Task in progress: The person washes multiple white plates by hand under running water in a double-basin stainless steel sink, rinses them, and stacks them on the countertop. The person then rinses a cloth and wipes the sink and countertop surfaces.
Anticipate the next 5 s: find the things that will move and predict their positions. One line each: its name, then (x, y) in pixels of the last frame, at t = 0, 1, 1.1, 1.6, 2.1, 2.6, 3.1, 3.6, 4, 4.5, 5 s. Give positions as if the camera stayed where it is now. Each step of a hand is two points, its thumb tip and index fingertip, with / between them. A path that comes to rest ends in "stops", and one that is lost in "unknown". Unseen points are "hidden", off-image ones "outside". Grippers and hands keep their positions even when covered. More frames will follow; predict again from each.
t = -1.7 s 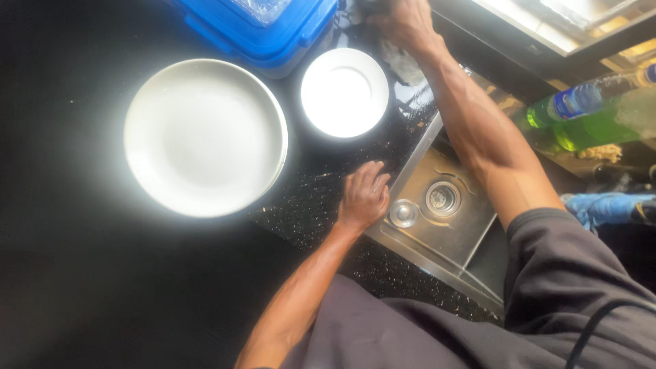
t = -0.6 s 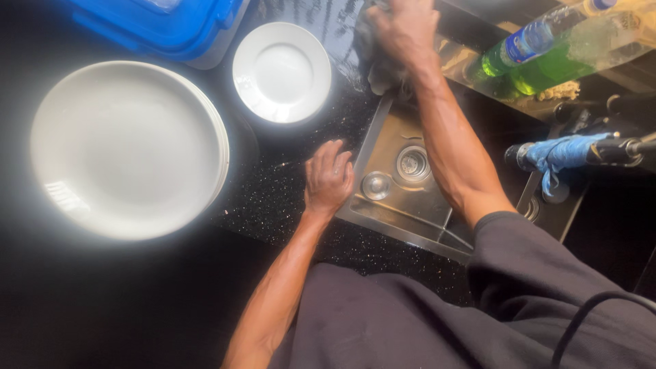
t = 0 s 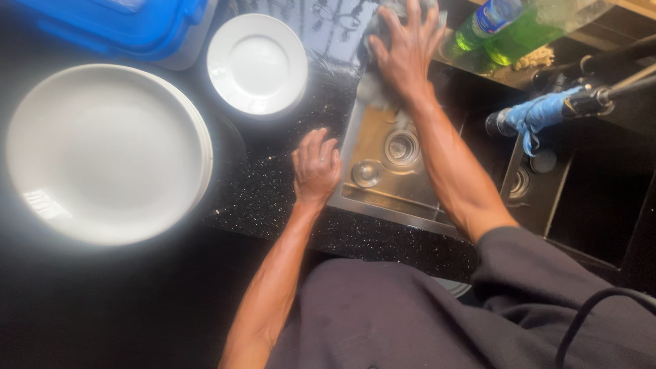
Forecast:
grey cloth: (395, 51) (335, 162) (314, 174) (306, 167) (312, 193) (368, 213) (353, 201) (441, 253) (562, 288) (639, 317) outside
left hand: (336, 153)/(333, 141) (299, 177)/(296, 169) (288, 194)/(285, 187) (270, 232)/(264, 226) (238, 252)/(231, 244) (354, 203)/(350, 188) (314, 218)/(312, 204) (407, 224)/(409, 214) (505, 263)/(507, 256) (532, 274)/(535, 269) (536, 264)/(538, 258)
right hand: (376, 43)/(384, 21) (322, 187)/(306, 178) (315, 192)/(298, 186) (247, 172)/(222, 157) (252, 250)/(228, 228) (388, 235)/(380, 224) (357, 226)/(352, 199) (422, 280)/(428, 259) (552, 300)/(557, 289) (637, 296)/(654, 305) (653, 211)/outside

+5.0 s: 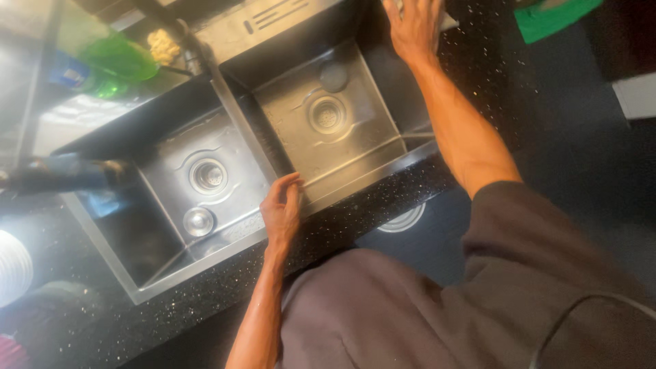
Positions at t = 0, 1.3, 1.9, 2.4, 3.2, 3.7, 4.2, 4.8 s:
grey cloth: (436, 18) (179, 45) stops
dark faucet handle: (188, 37) (127, 69) (132, 80) (119, 90) (112, 94) (91, 107) (61, 96) (61, 96)
left hand: (295, 184)/(297, 175) (169, 238)/(169, 227) (139, 259)/(142, 247) (143, 251)/(146, 239) (157, 236)/(157, 225) (157, 231)/(157, 218) (112, 170)/(125, 150) (123, 130)/(139, 121)
right hand: (385, 8)/outside (117, 68)/(117, 62) (122, 66)/(133, 65) (126, 74)/(128, 72) (122, 81)/(125, 78) (117, 93)/(115, 71) (113, 142)/(96, 152) (127, 143)/(123, 151)

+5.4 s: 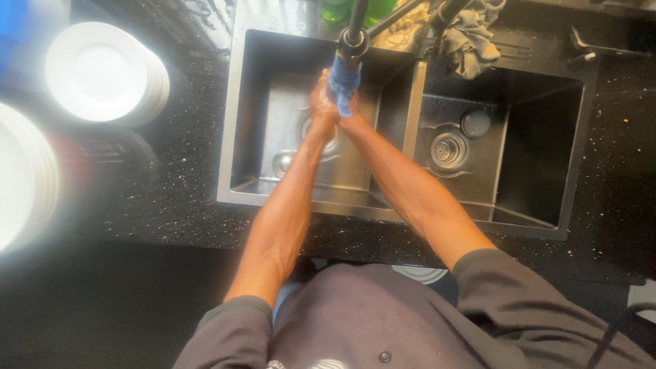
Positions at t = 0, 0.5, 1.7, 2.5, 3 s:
left hand: (334, 80)/(340, 76) (340, 90)/(339, 81) (325, 84)/(333, 81) (322, 127)/(313, 116) (295, 169)/(321, 148)
right hand: (334, 70)/(324, 72) (334, 84)/(328, 86) (419, 20)/(417, 18) (340, 142)/(348, 118) (424, 139)/(392, 149)

